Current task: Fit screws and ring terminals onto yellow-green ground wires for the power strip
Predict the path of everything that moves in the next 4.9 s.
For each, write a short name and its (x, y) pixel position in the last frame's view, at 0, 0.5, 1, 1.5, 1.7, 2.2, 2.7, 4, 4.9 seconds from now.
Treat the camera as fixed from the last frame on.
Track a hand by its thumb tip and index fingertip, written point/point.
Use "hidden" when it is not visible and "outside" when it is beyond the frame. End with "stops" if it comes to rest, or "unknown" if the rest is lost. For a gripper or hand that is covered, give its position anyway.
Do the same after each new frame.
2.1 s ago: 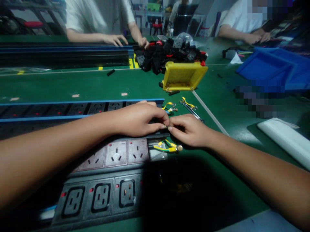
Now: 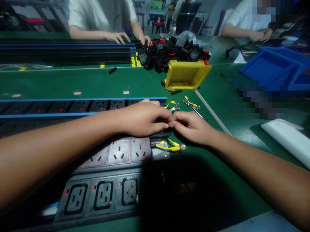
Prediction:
left hand: (167, 127)/(172, 128) (158, 109)/(161, 100) (158, 110)/(160, 99) (158, 110)/(160, 99) (159, 110)/(160, 100) (159, 109)/(161, 101) (157, 108)/(160, 101) (159, 113)/(160, 104) (158, 114)/(161, 104)
right hand: (172, 125)/(172, 129) (173, 124)/(176, 128) (173, 126)/(174, 130) (173, 126)/(175, 130) (173, 126)/(175, 130) (174, 126)/(176, 130) (183, 117)/(189, 121) (176, 111)/(184, 119) (177, 109)/(176, 109)

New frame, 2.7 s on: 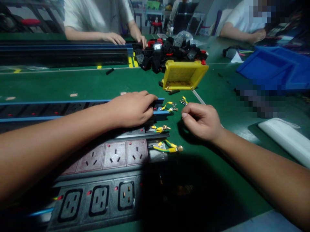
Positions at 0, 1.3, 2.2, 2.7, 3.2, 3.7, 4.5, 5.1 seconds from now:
small brass screw: hidden hidden hidden (174, 98) (168, 112) (168, 115) (168, 120) (168, 109)
left hand: (154, 109)/(158, 102) (156, 114)/(158, 105) (156, 115)/(158, 104) (158, 112)/(164, 102) (168, 116)/(171, 112) (157, 114)/(162, 114) (165, 121)/(169, 118) (164, 112)/(163, 111)
right hand: (181, 117)/(187, 122) (174, 112)/(182, 120) (175, 109)/(173, 109) (176, 97)/(176, 102) (167, 112)/(168, 117) (178, 123)/(180, 128) (170, 121)/(175, 128) (175, 108)/(178, 112)

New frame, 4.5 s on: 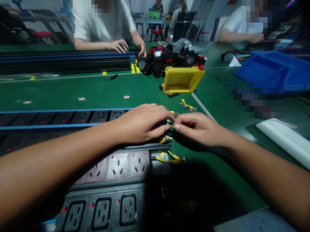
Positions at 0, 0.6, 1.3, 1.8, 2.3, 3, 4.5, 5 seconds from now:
small brass screw: (170, 126) (170, 115) (174, 111) hidden hidden hidden hidden hidden
left hand: (168, 128)/(171, 123) (166, 118)/(165, 117) (171, 111)/(173, 111) (171, 118)/(173, 118) (172, 115)/(175, 115) (171, 112)/(172, 113) (169, 113)/(174, 115) (168, 112)/(173, 115)
right hand: (172, 127)/(177, 134) (176, 114)/(180, 117) (174, 112)/(177, 117) (174, 114)/(174, 117) (173, 113)/(173, 111) (172, 114)/(170, 113) (177, 122)/(179, 126) (173, 117)/(178, 123)

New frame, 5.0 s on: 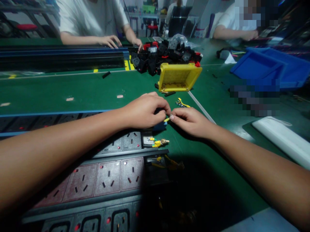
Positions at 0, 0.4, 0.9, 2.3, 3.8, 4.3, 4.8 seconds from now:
right hand: (169, 118)/(175, 124) (169, 116)/(164, 117) (170, 118)/(171, 120) (171, 116)/(169, 118) (164, 119)/(179, 127) (169, 118)/(176, 125) (169, 116)/(176, 123)

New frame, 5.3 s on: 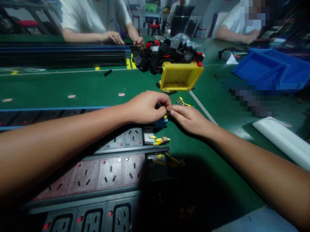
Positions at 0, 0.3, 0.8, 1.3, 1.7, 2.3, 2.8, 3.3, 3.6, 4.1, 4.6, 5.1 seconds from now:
left hand: (163, 109)/(169, 112) (165, 109)/(170, 111) (170, 116)/(172, 115) stops
right hand: (168, 113)/(168, 117) (168, 113)/(168, 119) (171, 117)/(174, 122) (171, 115)/(177, 122) (171, 115)/(177, 121) (172, 116)/(175, 121) stops

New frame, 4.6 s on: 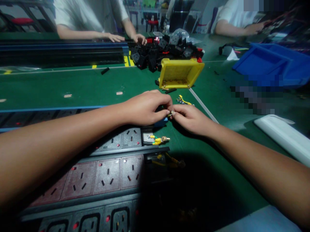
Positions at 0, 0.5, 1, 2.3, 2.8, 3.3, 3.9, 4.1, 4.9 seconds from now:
right hand: (171, 115)/(173, 120) (171, 114)/(173, 120) (171, 115)/(173, 121) (172, 115)/(183, 121) (172, 115)/(183, 122) (172, 114)/(176, 124) (171, 115)/(173, 123) (172, 115)/(173, 124) (172, 116)/(180, 123)

